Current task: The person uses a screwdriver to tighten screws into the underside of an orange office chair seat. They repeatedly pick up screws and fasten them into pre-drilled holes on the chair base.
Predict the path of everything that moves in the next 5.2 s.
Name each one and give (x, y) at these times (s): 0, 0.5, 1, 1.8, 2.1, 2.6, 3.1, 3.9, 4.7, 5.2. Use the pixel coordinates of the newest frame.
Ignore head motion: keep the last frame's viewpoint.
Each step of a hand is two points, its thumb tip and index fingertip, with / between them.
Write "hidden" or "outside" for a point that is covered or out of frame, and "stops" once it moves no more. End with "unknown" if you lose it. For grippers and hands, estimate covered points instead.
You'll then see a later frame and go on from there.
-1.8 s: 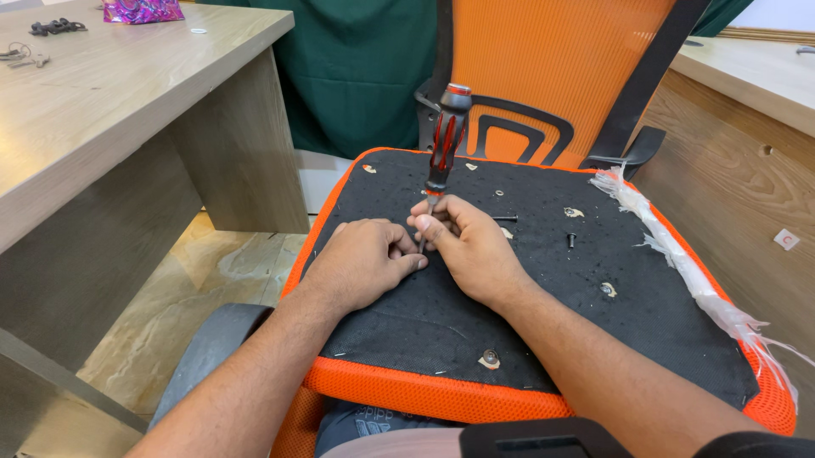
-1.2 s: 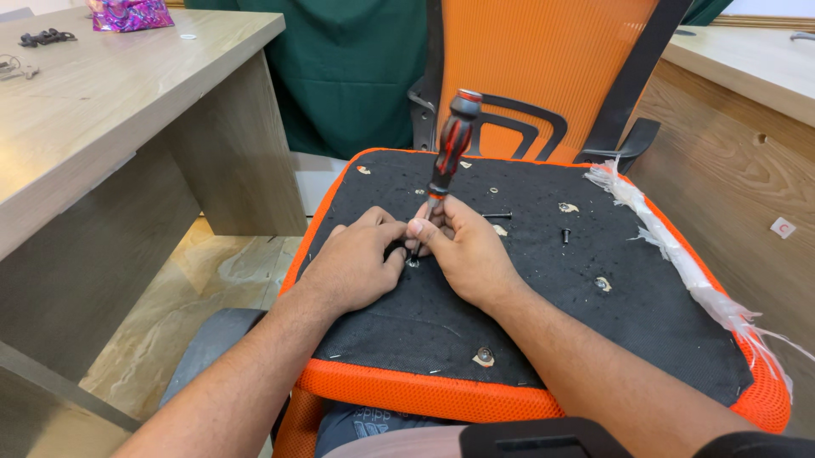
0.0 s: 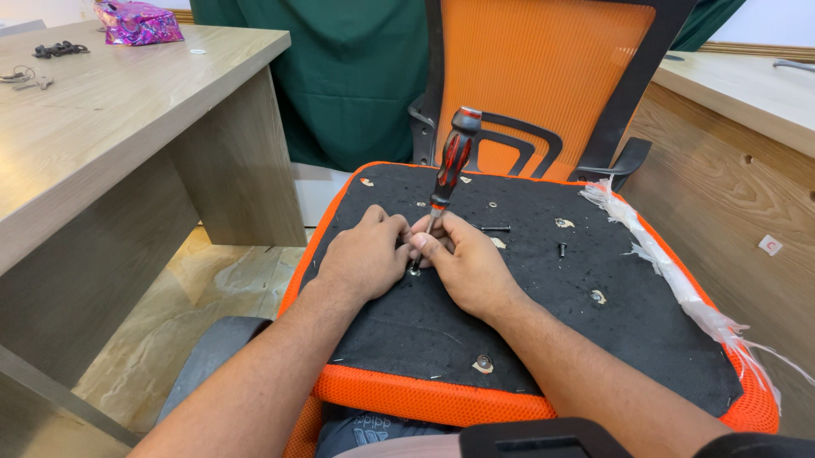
red and black screwdriver: (448, 170) (444, 167) (436, 166) (437, 164) (440, 164) (433, 164) (429, 166) (449, 164) (433, 154) (491, 156)
short black screw: hidden hidden hidden (385, 234) (382, 233) (384, 232) (372, 217) (350, 235) (355, 247) (365, 233)
left hand: (407, 245)/(401, 236) (393, 232)/(396, 226) (392, 239)/(395, 230) (386, 240)/(393, 231) (383, 242)/(390, 234) (380, 232)/(393, 227) (364, 217)/(377, 211) (348, 238)/(356, 232) (353, 253)/(361, 241) (362, 240)/(371, 225)
right hand: (417, 236)/(411, 235) (415, 239)/(408, 237) (419, 237)/(403, 234) (416, 236)/(411, 236) (419, 232)/(412, 236) (420, 236)/(410, 236) (415, 240)/(410, 239) (429, 233)/(416, 230) (422, 227)/(429, 225) (452, 215)/(452, 204)

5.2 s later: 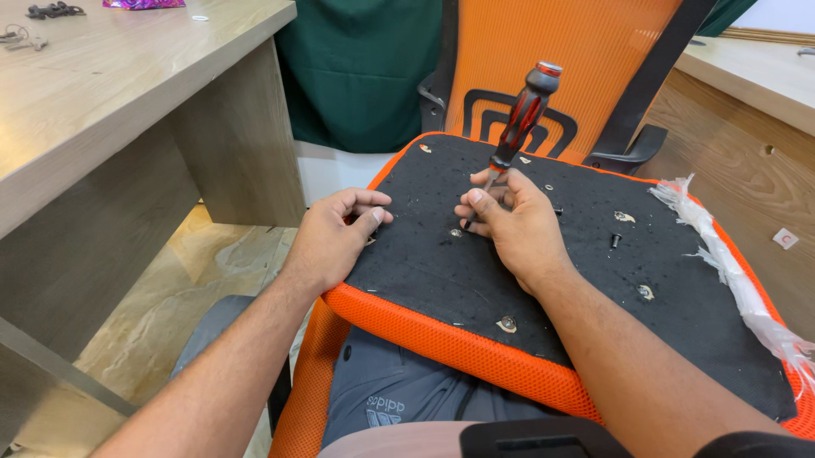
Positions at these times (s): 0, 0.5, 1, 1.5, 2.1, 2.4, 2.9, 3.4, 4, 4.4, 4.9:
red and black screwdriver: (516, 131) (472, 135) (466, 133) (418, 109) (408, 100) (389, 94) (359, 89) (389, 92) (423, 104) (406, 99) (407, 100)
orange chair seat with black underside: (560, 267) (553, 265) (548, 260) stops
short black screw: (381, 209) (363, 222) (360, 222) (373, 216) (368, 214) stops
left hand: (378, 215)/(386, 200) (368, 229)/(367, 216) (366, 229)/(360, 216) (374, 224)/(366, 212) (371, 222)/(365, 212) (376, 221)/(367, 214) stops
right hand: (472, 192)/(472, 181) (433, 200)/(433, 193) (428, 201)/(428, 195) (385, 171)/(381, 176) (375, 166)/(372, 173) (361, 167)/(370, 174) (362, 166)/(352, 163) (370, 168)/(365, 164) (390, 137)/(389, 121) (381, 128)/(373, 123) (388, 124)/(372, 119)

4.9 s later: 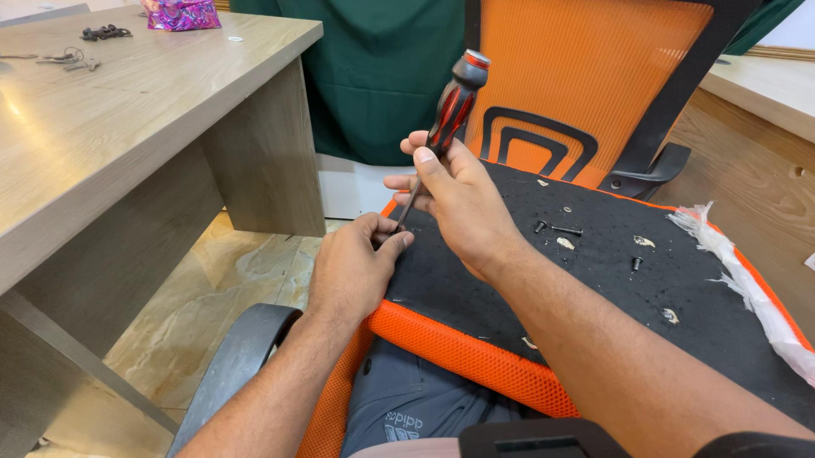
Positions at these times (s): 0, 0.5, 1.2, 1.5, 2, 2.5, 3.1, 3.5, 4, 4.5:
red and black screwdriver: (444, 126) (442, 127) (429, 126) (427, 127) (440, 127) (424, 122) (402, 113) (416, 118) (429, 122) (428, 120)
left hand: (408, 237)/(397, 238) (403, 236)/(398, 240) (401, 234)/(394, 235) (399, 235)/(394, 235) (403, 233)/(394, 239) (401, 239)/(395, 232) (402, 238)/(396, 233) (397, 236)/(393, 235) (397, 243)/(384, 227) (408, 261)/(397, 234)
right hand: (426, 149)/(409, 143) (413, 157)/(413, 153) (397, 160)/(401, 157) (407, 151)/(394, 149) (417, 146)/(406, 143) (399, 150)/(396, 156) (392, 145)/(380, 150) (404, 129)/(399, 113) (405, 144)/(407, 133) (408, 151)/(398, 144)

